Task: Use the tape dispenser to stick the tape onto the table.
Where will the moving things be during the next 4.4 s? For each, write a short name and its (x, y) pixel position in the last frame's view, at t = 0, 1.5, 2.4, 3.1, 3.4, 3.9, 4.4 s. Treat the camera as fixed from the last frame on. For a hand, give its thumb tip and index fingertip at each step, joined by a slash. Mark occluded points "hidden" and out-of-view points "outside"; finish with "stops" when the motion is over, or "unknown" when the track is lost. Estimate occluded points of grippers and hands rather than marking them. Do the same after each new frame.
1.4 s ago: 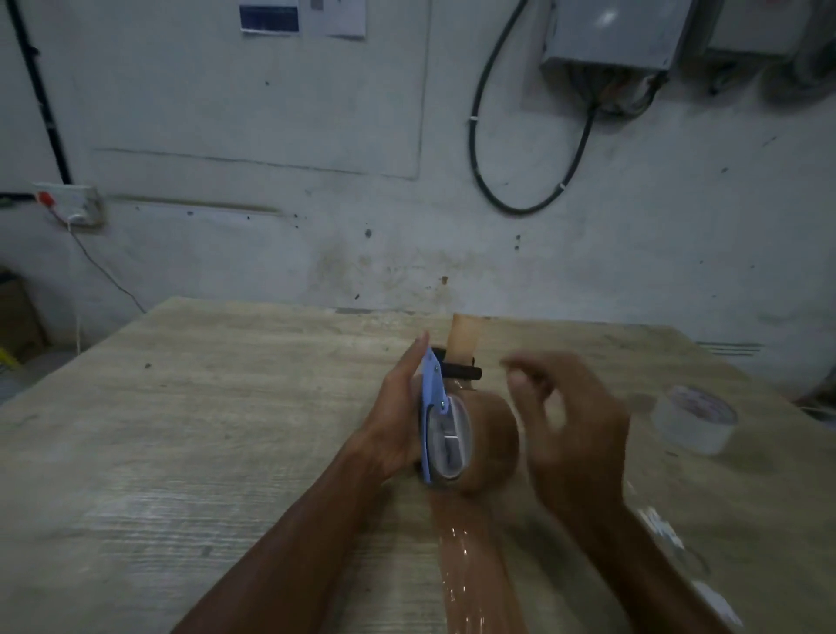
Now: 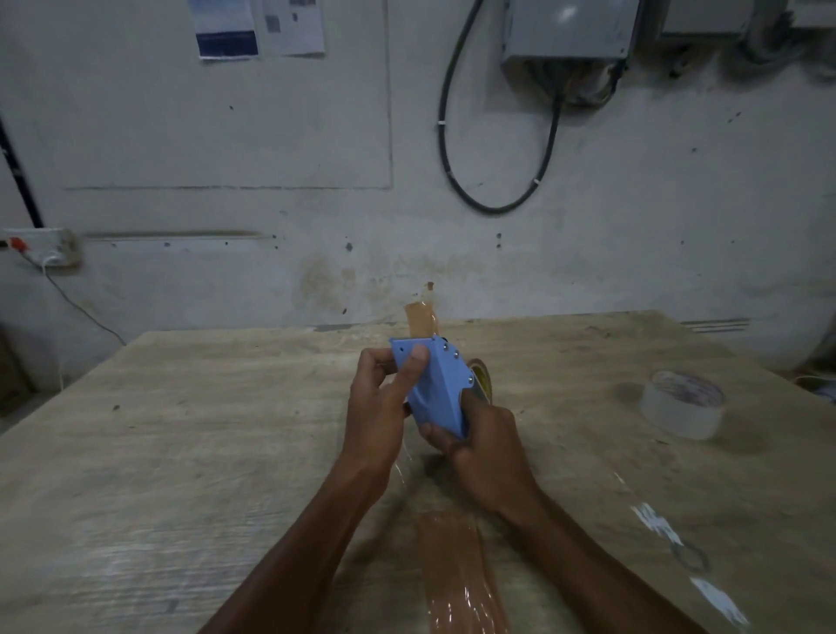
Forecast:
blue tape dispenser with brown tape roll: (444, 387) (531, 584) outside outside outside outside outside
left hand: (421, 353)/(414, 361) (477, 414)/(481, 418) (467, 506)/(439, 511) (468, 521)/(441, 510) (455, 512)/(426, 481) (525, 504)/(527, 460) (520, 508)/(525, 455)
right hand: (420, 422)/(440, 412) (508, 549)/(498, 587) (490, 602)/outside (471, 601)/outside (468, 604)/outside (467, 591)/(464, 617) (466, 589)/(477, 581)

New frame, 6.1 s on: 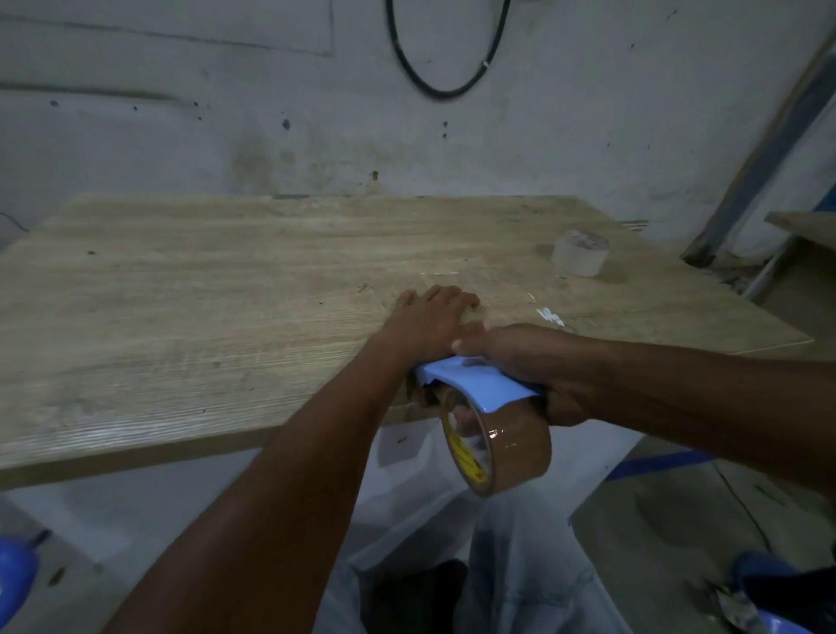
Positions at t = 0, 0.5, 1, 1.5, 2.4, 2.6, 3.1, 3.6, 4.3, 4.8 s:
blue tape dispenser with brown tape roll: (486, 418) (487, 425) (491, 438) (499, 456) (506, 488) (506, 488) (502, 487) (492, 538) (541, 345) (476, 268)
left hand: (478, 323)/(473, 298) (481, 322)/(474, 298) (483, 320)/(476, 299) (498, 336)/(478, 304) (515, 361)/(494, 318) (512, 360)/(494, 319) (512, 360)/(496, 318) (513, 358)/(483, 310) (453, 312)/(436, 276) (388, 286)/(364, 274)
right hand: (448, 354)/(453, 378) (462, 363)/(464, 377) (459, 378)/(467, 392) (467, 399)/(469, 409) (469, 427)/(473, 436) (471, 422)/(472, 429) (471, 414)/(466, 428) (455, 461)/(466, 483) (534, 317)/(531, 302) (468, 291)/(469, 276)

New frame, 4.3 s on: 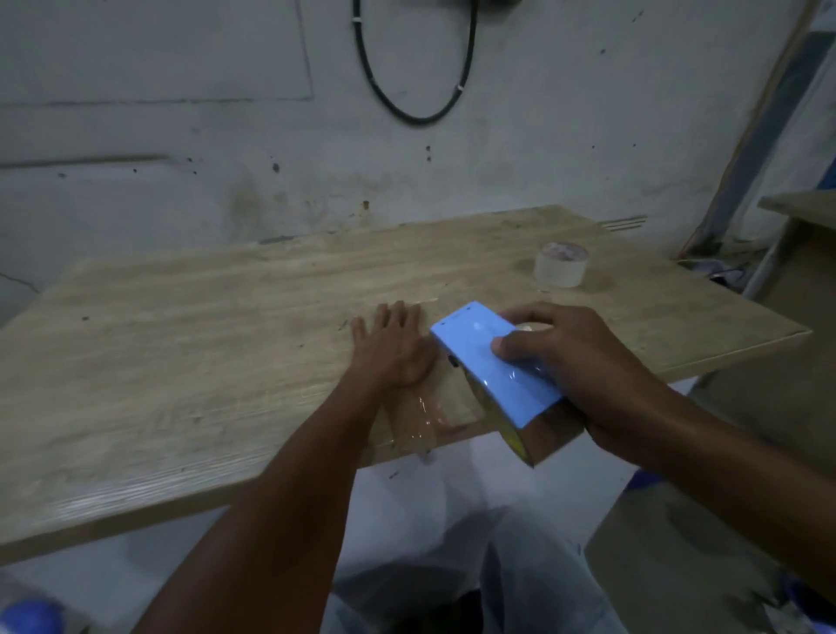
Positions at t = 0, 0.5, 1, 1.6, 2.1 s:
blue tape dispenser with brown tape roll: (503, 374) (447, 296) (428, 294) (427, 286) (427, 286)
left hand: (434, 340)/(415, 305) (367, 321)/(345, 310) stops
right hand: (491, 347)/(488, 331) (440, 320)/(440, 305) (419, 316)/(424, 300) (417, 323)/(419, 297) (419, 317)/(415, 293)

